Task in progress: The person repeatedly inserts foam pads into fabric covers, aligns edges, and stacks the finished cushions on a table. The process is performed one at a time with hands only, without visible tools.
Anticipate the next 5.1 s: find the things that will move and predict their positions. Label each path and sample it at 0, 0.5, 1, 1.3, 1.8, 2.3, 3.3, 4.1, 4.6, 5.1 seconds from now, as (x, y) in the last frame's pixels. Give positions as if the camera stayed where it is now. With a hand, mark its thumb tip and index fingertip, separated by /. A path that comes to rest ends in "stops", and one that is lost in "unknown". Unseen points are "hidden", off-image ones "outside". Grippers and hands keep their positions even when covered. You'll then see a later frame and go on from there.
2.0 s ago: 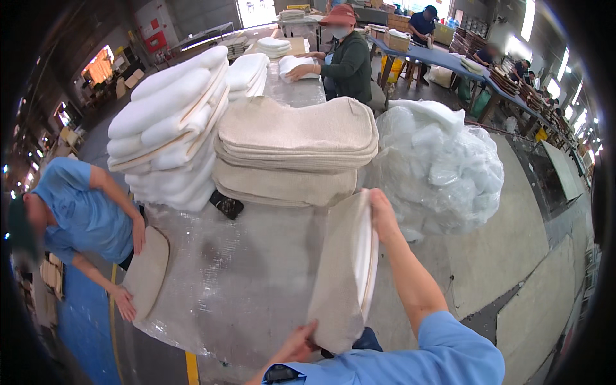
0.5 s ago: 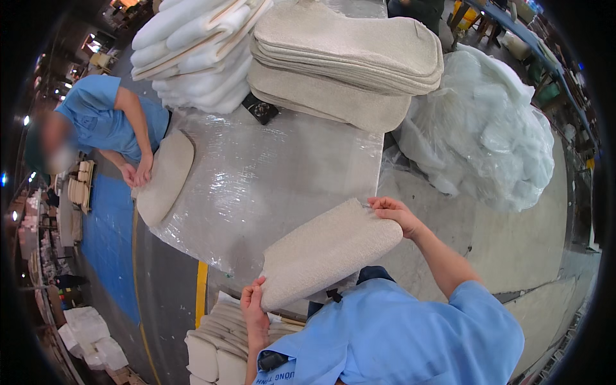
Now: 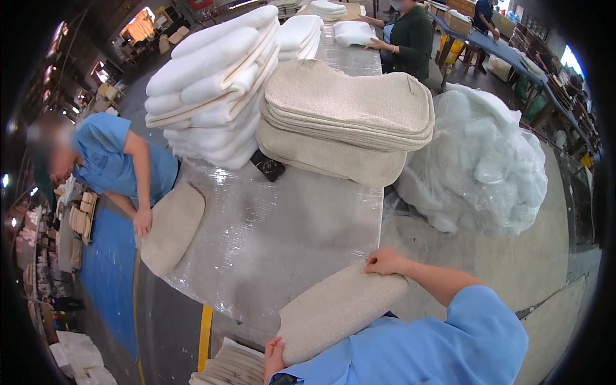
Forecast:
beige fabric cushion with white foam insert: (339, 308) (351, 305) (347, 307) (347, 311) (347, 309) (338, 309) (343, 304) (340, 304) (343, 306) (321, 245)
left hand: (280, 338)/(280, 334) (333, 288)/(324, 278) (327, 280)/(320, 278) (315, 296)/(310, 294) (312, 294)/(308, 294) (298, 304)/(293, 307) (337, 326)/(331, 308) (290, 334)/(283, 324) (282, 322)/(290, 327) (313, 247)/(287, 234)
right hand: (364, 270)/(370, 267) (363, 264)/(364, 259) (358, 274)/(358, 269) (354, 269)/(352, 275) (349, 265)/(350, 272) (340, 275)/(347, 275) (354, 326)/(338, 315) (386, 282)/(392, 266) (378, 266)/(389, 261) (371, 272)/(356, 278)

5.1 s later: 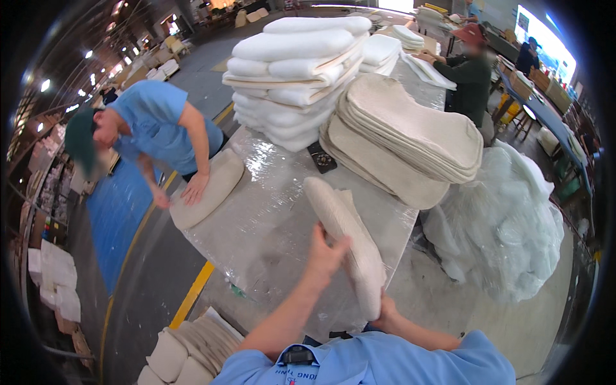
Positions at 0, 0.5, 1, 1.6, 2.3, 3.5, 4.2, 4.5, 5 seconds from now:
beige fabric cushion with white foam insert: (348, 245) (351, 252) (345, 307) (342, 314) (345, 317) (342, 314) stops
left hand: (346, 240)/(324, 223) (326, 279)/(324, 248) (292, 331)/(317, 313) (340, 289)/(335, 283) (343, 277)/(333, 283) (323, 282)/(313, 288) (318, 282)/(306, 285) (318, 278)/(308, 282) (330, 327)/(338, 314)
right hand: (382, 286)/(365, 289) (369, 297)/(365, 295) (406, 299)/(404, 292) (373, 285)/(374, 263) (349, 278)/(354, 279) (364, 280)/(367, 284) (372, 281)/(372, 280) (371, 279)/(371, 279) (346, 330)/(345, 314)

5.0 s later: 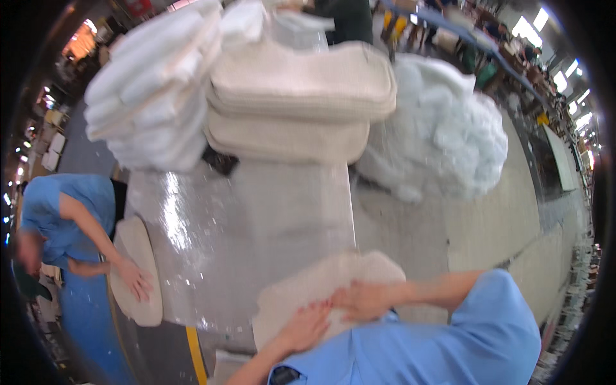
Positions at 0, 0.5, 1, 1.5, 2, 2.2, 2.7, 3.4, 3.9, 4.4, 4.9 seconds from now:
beige fabric cushion with white foam insert: (327, 300) (327, 310) (327, 302) (307, 273) (301, 268) (307, 262) (316, 265) (303, 258) (301, 266) (314, 269) (319, 271)
left hand: (327, 323)/(326, 304) (318, 300)/(317, 283) (249, 331)/(259, 326) (220, 295)/(238, 295) (216, 297)/(235, 292) (228, 298)/(232, 286) (302, 292)/(287, 268) (260, 243)/(270, 243) (287, 259)/(294, 259) (312, 267)/(303, 243) (323, 202)/(325, 182)
right hand: (343, 318)/(332, 302) (332, 292)/(318, 281) (390, 249)/(375, 257) (373, 203)/(354, 219) (363, 210)/(349, 216) (369, 202)/(356, 209) (355, 215)/(346, 216) (364, 196)/(346, 181) (325, 206)/(337, 184) (328, 211)/(347, 177) (336, 225)/(344, 193)

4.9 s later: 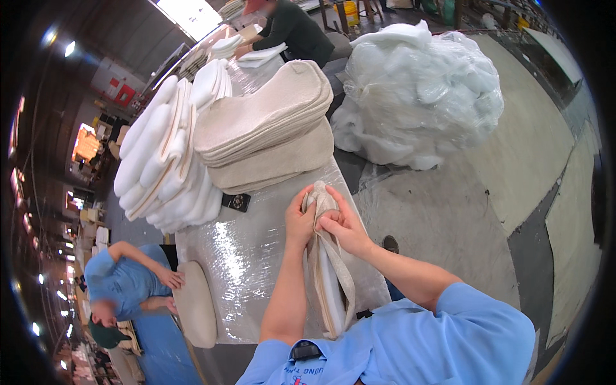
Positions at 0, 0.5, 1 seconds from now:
beige fabric cushion with white foam insert: (329, 262) (334, 259) (346, 256)
left hand: (315, 203)/(312, 185) (315, 196)/(312, 185) (326, 197)/(320, 187)
right hand: (325, 217)/(325, 188) (318, 176)/(311, 180) (320, 177)/(319, 188)

